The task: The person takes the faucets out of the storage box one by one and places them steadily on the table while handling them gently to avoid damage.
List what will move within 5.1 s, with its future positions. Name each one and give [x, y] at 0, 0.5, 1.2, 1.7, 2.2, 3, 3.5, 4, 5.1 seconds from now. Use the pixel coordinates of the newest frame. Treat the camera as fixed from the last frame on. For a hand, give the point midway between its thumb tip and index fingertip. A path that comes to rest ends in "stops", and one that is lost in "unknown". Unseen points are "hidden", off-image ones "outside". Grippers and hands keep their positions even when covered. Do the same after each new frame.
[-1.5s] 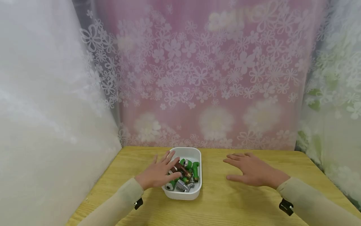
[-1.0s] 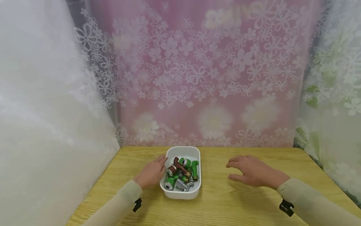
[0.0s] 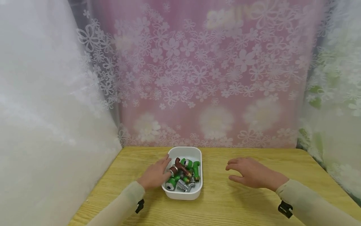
green faucet: [195, 167] [195, 167] [195, 167] [195, 167] [195, 167] [195, 167] [195, 168] [194, 167] [203, 161]
right hand: [230, 174] [222, 174] [209, 169] [201, 163] [193, 161] [190, 163] [191, 166] [189, 165] [195, 158]

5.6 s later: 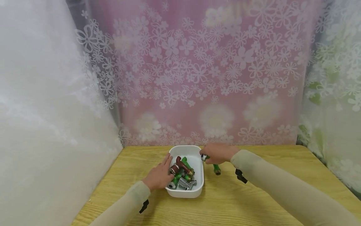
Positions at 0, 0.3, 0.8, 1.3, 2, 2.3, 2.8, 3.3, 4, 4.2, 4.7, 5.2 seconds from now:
green faucet: [214, 162] [217, 164] [221, 168] [221, 170] [219, 170] [218, 169] [214, 169] stops
right hand: [206, 160] [209, 161] [215, 167] [214, 168] [217, 167] [216, 166] [212, 166] stops

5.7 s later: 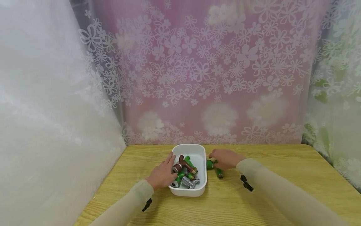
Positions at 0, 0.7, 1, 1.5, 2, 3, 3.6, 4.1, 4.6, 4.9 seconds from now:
brown faucet: [183, 164] [183, 164] [183, 164] [183, 164] [183, 164] [185, 164] [191, 158] [202, 156] [217, 157] [224, 160]
right hand: [215, 162] [206, 155] [197, 154] [190, 159] [185, 164] [186, 166] [191, 160] [202, 157] [218, 158] [225, 160]

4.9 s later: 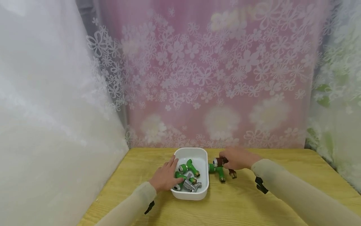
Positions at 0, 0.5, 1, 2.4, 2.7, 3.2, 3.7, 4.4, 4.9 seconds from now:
brown faucet: [226, 163] [234, 166] [235, 169] [235, 169] [236, 169] [235, 169] [232, 166] stops
right hand: [227, 164] [234, 167] [236, 170] [236, 169] [236, 169] [233, 166] [227, 163] [213, 161] [204, 161]

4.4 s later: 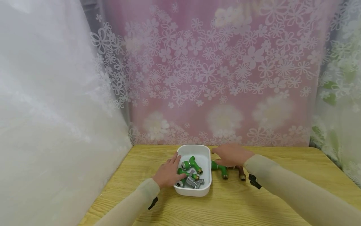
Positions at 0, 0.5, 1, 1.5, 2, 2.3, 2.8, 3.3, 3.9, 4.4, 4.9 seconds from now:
green faucet: [193, 163] [193, 163] [193, 163] [193, 163] [193, 165] [193, 165] [193, 166] [193, 165] [193, 162] [196, 160] [204, 161]
right hand: [216, 158] [207, 158] [198, 159] [192, 161] [190, 163] [189, 163] [189, 164] [190, 165] [189, 163] [192, 160] [199, 161]

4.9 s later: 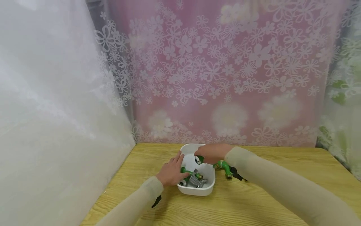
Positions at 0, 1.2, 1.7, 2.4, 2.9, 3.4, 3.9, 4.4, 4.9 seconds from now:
green faucet: [208, 160] [238, 159] [251, 161] [262, 165] [265, 168] [264, 171] [265, 171] [262, 169] [261, 169]
right hand: [203, 160] [230, 159] [243, 160] [254, 162] [259, 165] [259, 167] [259, 167] [257, 167] [256, 166]

